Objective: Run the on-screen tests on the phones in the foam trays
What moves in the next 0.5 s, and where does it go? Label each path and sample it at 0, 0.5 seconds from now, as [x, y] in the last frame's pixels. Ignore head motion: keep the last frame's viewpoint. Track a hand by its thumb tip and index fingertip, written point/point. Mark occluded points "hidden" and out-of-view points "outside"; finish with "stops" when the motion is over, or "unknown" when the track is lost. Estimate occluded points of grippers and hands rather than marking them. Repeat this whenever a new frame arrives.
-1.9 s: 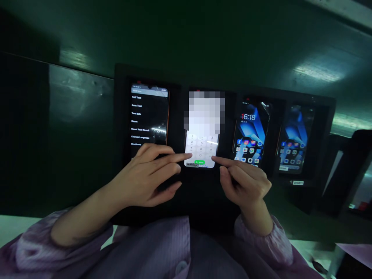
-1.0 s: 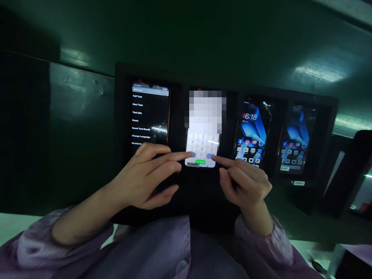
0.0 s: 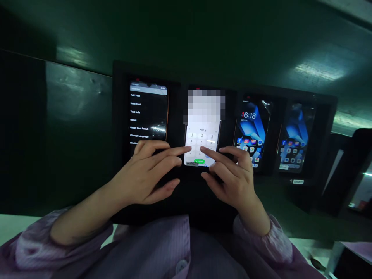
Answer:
right hand: [202, 165]/[210, 176] [220, 160]/[222, 183]

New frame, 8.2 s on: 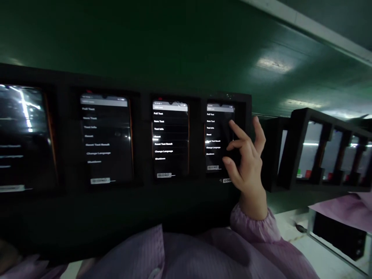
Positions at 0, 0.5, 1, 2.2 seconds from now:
right hand: [222, 155]/[225, 153] [188, 159]/[199, 154] [167, 153]/[181, 152] [173, 169]/[179, 179]

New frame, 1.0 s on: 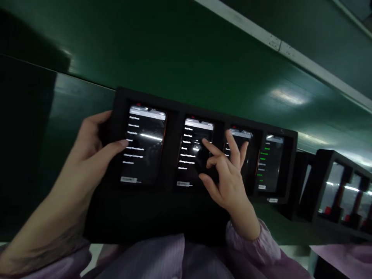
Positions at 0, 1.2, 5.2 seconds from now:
left hand: [124, 137]/[114, 109] [139, 149]/[117, 102] unknown
right hand: [200, 172]/[207, 171] [199, 185]/[202, 195] [295, 188]/[288, 203]

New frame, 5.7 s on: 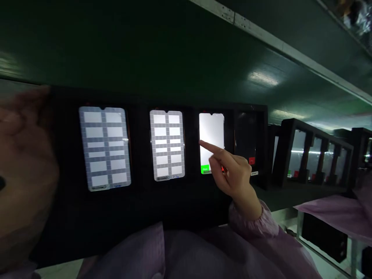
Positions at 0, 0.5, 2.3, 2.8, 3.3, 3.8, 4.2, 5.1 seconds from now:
black foam tray with four phones: hidden [178, 143] hidden hidden [187, 142] [177, 144] stops
right hand: [212, 155]/[200, 156] [175, 118]/[169, 117] [171, 190]/[176, 201] [183, 176]/[185, 187] [177, 136]/[173, 130] [179, 126]/[174, 122] [180, 152]/[180, 160] [162, 165]/[172, 168]

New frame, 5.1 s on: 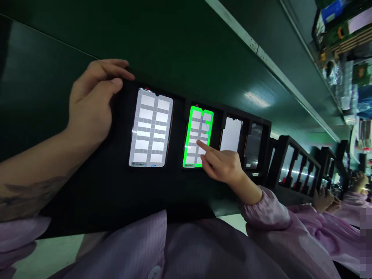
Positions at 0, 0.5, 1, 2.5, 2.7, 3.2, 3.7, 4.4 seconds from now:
left hand: [121, 89]/[130, 79] [122, 95]/[132, 81] [123, 93]/[134, 82] [127, 92]/[135, 84] [127, 92]/[135, 85] [126, 91]/[135, 84] [128, 94]/[136, 84] [128, 90]/[136, 83]
right hand: [202, 154]/[202, 159] [203, 176]/[208, 188] [197, 167]/[197, 176] [206, 146]/[195, 141] [215, 145]/[204, 143] [200, 140]/[192, 141] [200, 126]/[190, 121] [208, 122]/[197, 121]

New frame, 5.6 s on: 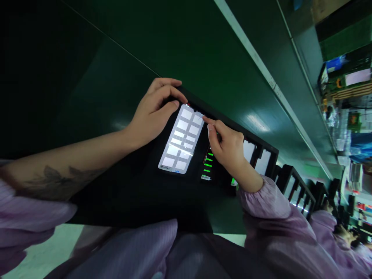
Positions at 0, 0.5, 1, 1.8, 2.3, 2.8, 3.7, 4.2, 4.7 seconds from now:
right hand: [209, 125]/[199, 122] [207, 135]/[199, 130] [196, 163]/[196, 172] [186, 184]/[189, 194] [164, 184]/[169, 184] [173, 153]/[169, 152] [192, 117]/[185, 116] [205, 125]/[198, 123] [193, 131]/[188, 127]

